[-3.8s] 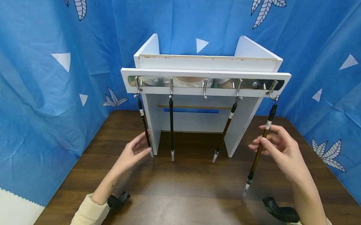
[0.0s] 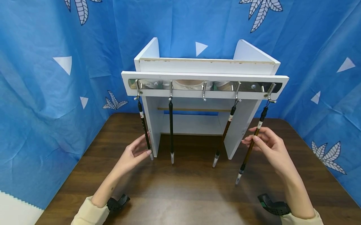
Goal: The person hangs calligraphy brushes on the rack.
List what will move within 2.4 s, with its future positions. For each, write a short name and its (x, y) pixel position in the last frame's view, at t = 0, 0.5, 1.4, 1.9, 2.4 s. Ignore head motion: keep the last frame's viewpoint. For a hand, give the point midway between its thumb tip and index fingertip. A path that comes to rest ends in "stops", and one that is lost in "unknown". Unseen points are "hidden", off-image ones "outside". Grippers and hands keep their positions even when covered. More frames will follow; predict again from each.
calligraphy brush with golden-brown shaft: (252, 145) (251, 141) (248, 134) stops
right hand: (253, 136) (252, 136) (252, 143) (258, 149) (263, 154)

